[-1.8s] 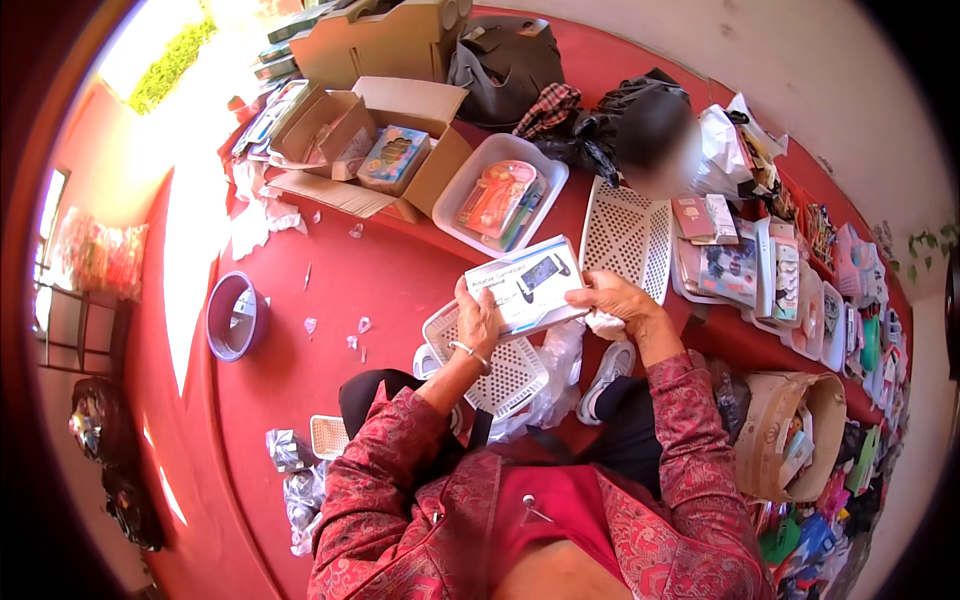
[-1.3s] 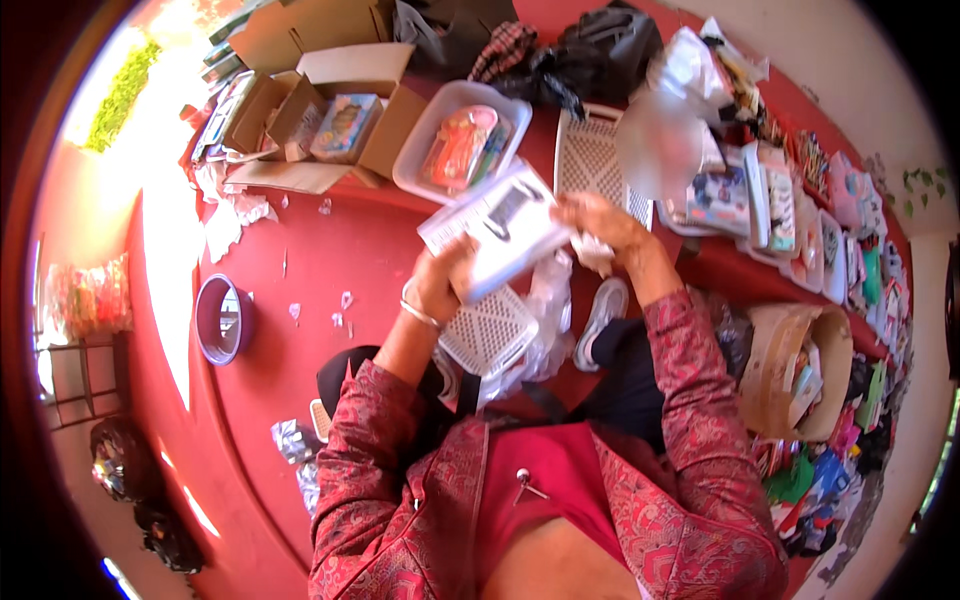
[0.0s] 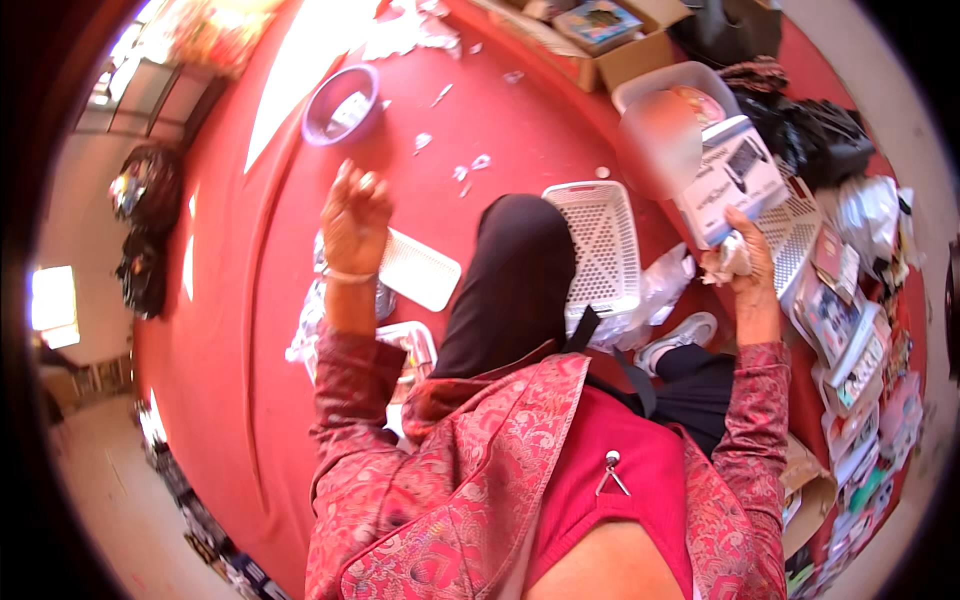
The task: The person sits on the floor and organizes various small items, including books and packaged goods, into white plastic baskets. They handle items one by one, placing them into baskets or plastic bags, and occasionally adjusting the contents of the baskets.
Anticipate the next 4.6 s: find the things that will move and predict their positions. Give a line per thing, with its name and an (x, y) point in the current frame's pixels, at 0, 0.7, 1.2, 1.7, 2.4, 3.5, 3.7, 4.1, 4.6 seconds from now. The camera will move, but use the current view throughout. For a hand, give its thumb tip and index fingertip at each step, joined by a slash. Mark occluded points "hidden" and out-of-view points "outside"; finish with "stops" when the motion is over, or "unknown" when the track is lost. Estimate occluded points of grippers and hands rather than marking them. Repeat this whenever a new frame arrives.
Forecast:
white portable gamepad box: (730, 180) (695, 217) (692, 234) (708, 208) (730, 213) (737, 178) (752, 200) (766, 208) (779, 219)
crumpled white wipe: (727, 259) (707, 296) (705, 308) (715, 294) (747, 302) (737, 276) (754, 292) (763, 295) (767, 291)
narrow cream plastic basket: (417, 270) (417, 270) (403, 259) (407, 104) (783, 161) (565, 50) (381, 159) (372, 290) (403, 273)
left hand: (344, 166)/(347, 187) (423, 326)/(422, 326) (436, 300)/(437, 300) (404, 193)/(411, 179) (676, 193)/(677, 192) (492, 88)/(488, 81) (368, 195)/(362, 199) (380, 309)/(386, 321) (404, 207)/(410, 208)
right hand: (730, 207)/(714, 210) (704, 253)/(697, 241) (698, 262)/(695, 254) (719, 241)/(710, 226) (746, 259)/(737, 236) (742, 237)/(732, 216) (751, 242)/(748, 223) (775, 247)/(764, 233) (783, 249)/(774, 251)

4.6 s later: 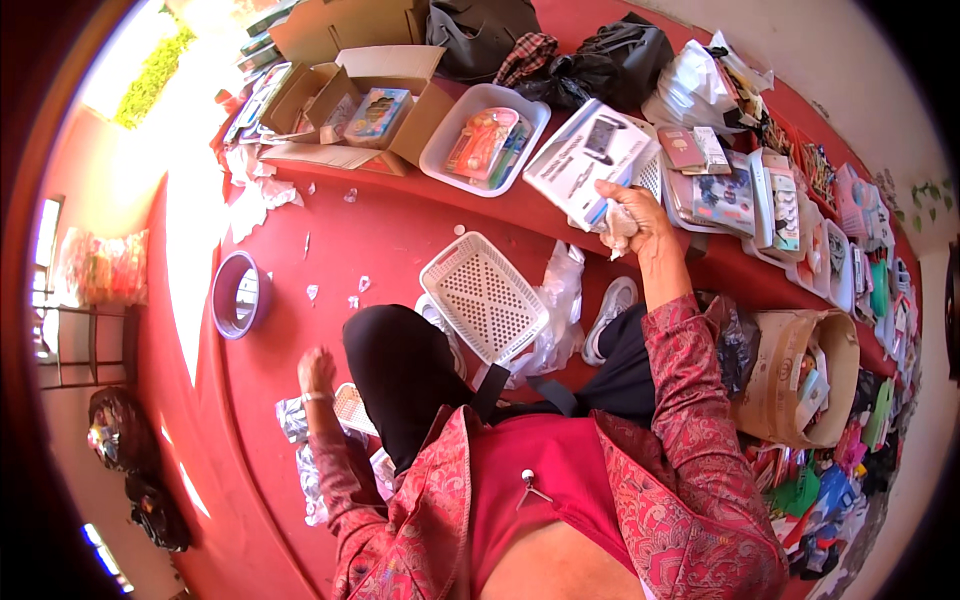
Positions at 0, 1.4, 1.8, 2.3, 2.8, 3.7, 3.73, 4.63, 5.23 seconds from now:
white portable gamepad box: (590, 163) (524, 220) (524, 232) (537, 194) (617, 189) stops
crumpled white wipe: (619, 228) (581, 267) (585, 275) (589, 250) (659, 227) (660, 205) (655, 200) (599, 308) (624, 225)
translucent plastic bag: (558, 312) (558, 312) (558, 312) (558, 312) (558, 312) (558, 312) (558, 312) (566, 305) (554, 239)
left hand: (319, 349)/(324, 347) (517, 231)/(516, 212) (517, 244)/(522, 228) (471, 197)/(475, 198) (493, 213)/(498, 207) (480, 195)/(488, 190) (476, 195)/(484, 189) (436, 177)/(442, 166) (483, 203)/(469, 172)
right hand: (607, 185)/(604, 191) (544, 238)/(545, 242) (550, 236)/(544, 249) (565, 222)/(565, 228) (635, 203)/(638, 213) (635, 183)/(644, 194) (635, 175)/(643, 186) (587, 296)/(590, 293) (593, 207)/(595, 219)

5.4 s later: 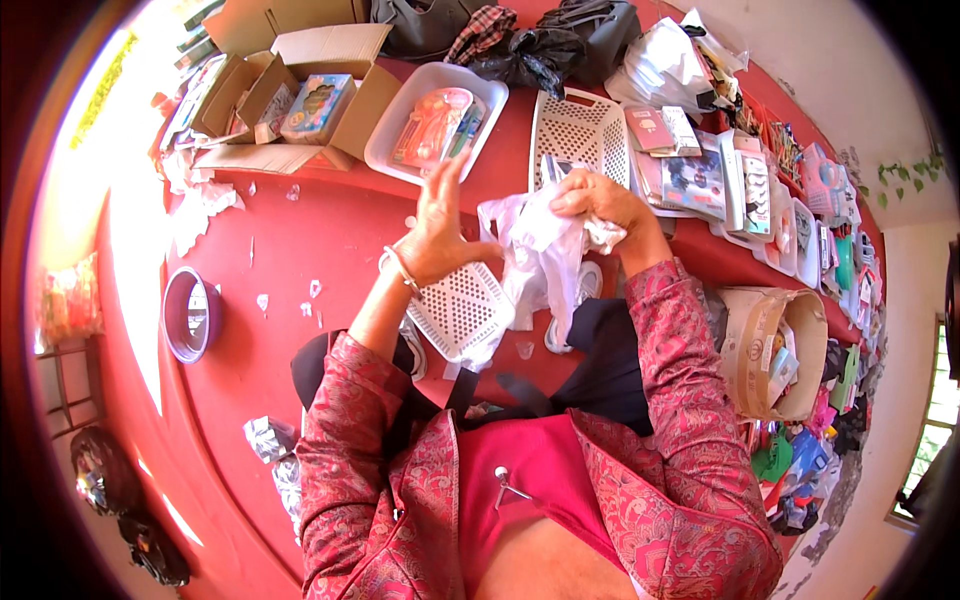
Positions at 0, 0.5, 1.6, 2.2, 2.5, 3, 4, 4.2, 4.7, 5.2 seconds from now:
crumpled white wipe: (603, 234) (626, 162) (658, 165) stops
translucent plastic bag: (537, 252) (489, 236) (478, 223) (470, 177) (476, 195) (551, 218) (511, 254) (503, 250) (504, 239) (511, 228)
left hand: (493, 246)/(470, 152) (430, 176)/(438, 194) (430, 192)/(447, 184) (416, 165)/(430, 152) (414, 166)/(438, 166) (457, 234)/(463, 223) (467, 243)/(465, 228) (473, 237)/(481, 210) (473, 264)/(480, 198) (481, 247)/(478, 229)
right hand: (557, 206)/(544, 211) (626, 110)/(615, 133) (652, 180)/(673, 158) (619, 117)/(597, 143) (497, 170)/(478, 161) (541, 125)/(534, 152) (560, 112)/(548, 128) (553, 110)/(529, 146) (529, 130)/(523, 138) (512, 157)/(509, 162)

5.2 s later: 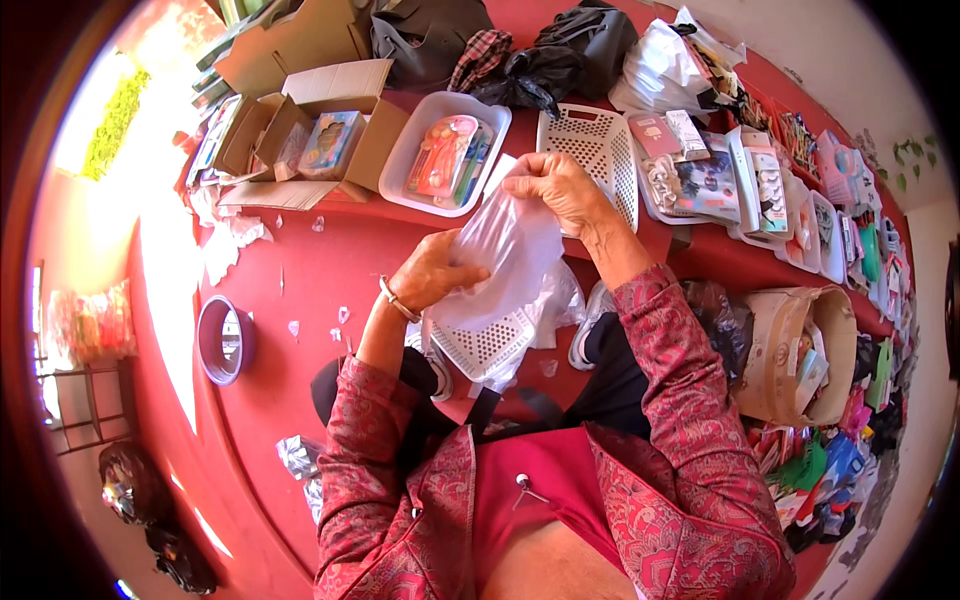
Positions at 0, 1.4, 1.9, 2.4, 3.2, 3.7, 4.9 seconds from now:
translucent plastic bag: (499, 255) (479, 260) (500, 186) (491, 205) (503, 202) (509, 259) (461, 234)
left hand: (485, 273)/(484, 255) (445, 209)/(457, 208) (431, 207)/(440, 212) (400, 188)/(424, 172) (412, 197)/(441, 185) (476, 245)/(486, 228) (445, 248)/(428, 263)
right hand: (508, 184)/(506, 189) (472, 216)/(492, 221) (550, 141)/(562, 156) (538, 144)/(540, 165) (563, 145)/(534, 124) (515, 160)/(504, 150) (517, 205)/(521, 165)

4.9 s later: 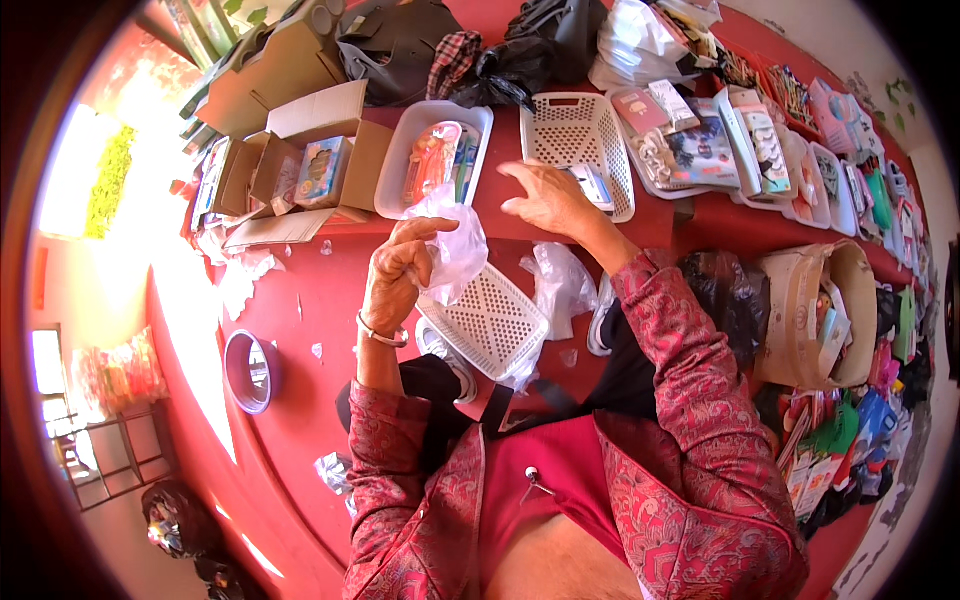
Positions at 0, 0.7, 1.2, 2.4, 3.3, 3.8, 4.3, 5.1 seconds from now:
translucent plastic bag: (450, 247) (465, 209) (427, 187) (439, 225) (453, 189) (436, 219) (439, 186) (479, 184)
left hand: (437, 264)/(422, 281) (399, 250)/(408, 245) (371, 217)/(368, 228) (381, 254)/(378, 209) (380, 245)/(352, 215) (388, 247)/(378, 215) (451, 262)/(465, 242) (384, 254)/(380, 211)
right hand: (506, 208)/(504, 167) (537, 152)/(523, 147) (534, 158)/(509, 157) (492, 243)/(493, 227) (494, 176)/(492, 120) (445, 193)/(447, 166) (474, 136)/(438, 135) (472, 145)/(472, 139)

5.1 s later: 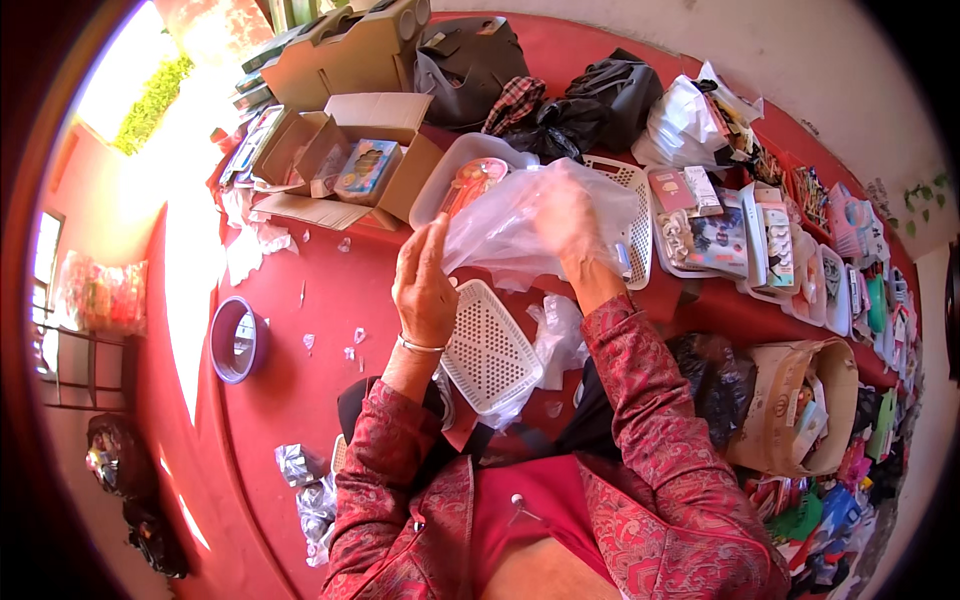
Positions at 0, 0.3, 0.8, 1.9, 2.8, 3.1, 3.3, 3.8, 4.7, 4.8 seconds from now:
translucent plastic bag: (525, 222) (519, 229) (510, 244) (540, 233) (472, 276) (482, 291) (479, 283) (464, 288) (437, 295) (437, 297)
left hand: (427, 261)/(438, 219) (429, 253)/(424, 248) (426, 271)/(425, 259) (487, 302)/(489, 286) (424, 245)/(426, 244) (448, 254)/(447, 253) (455, 261)/(442, 255) (416, 242)/(404, 250) (369, 247)/(364, 243) (365, 250)/(362, 245)
right hand: (525, 186)/(523, 180) (511, 211)/(508, 195) (491, 235)/(492, 234) (529, 219)/(544, 179) (485, 242)/(491, 261) (468, 239)/(481, 212) (485, 215)/(489, 223) (481, 240)/(484, 242) (502, 308)/(496, 305) (509, 300)/(502, 296)

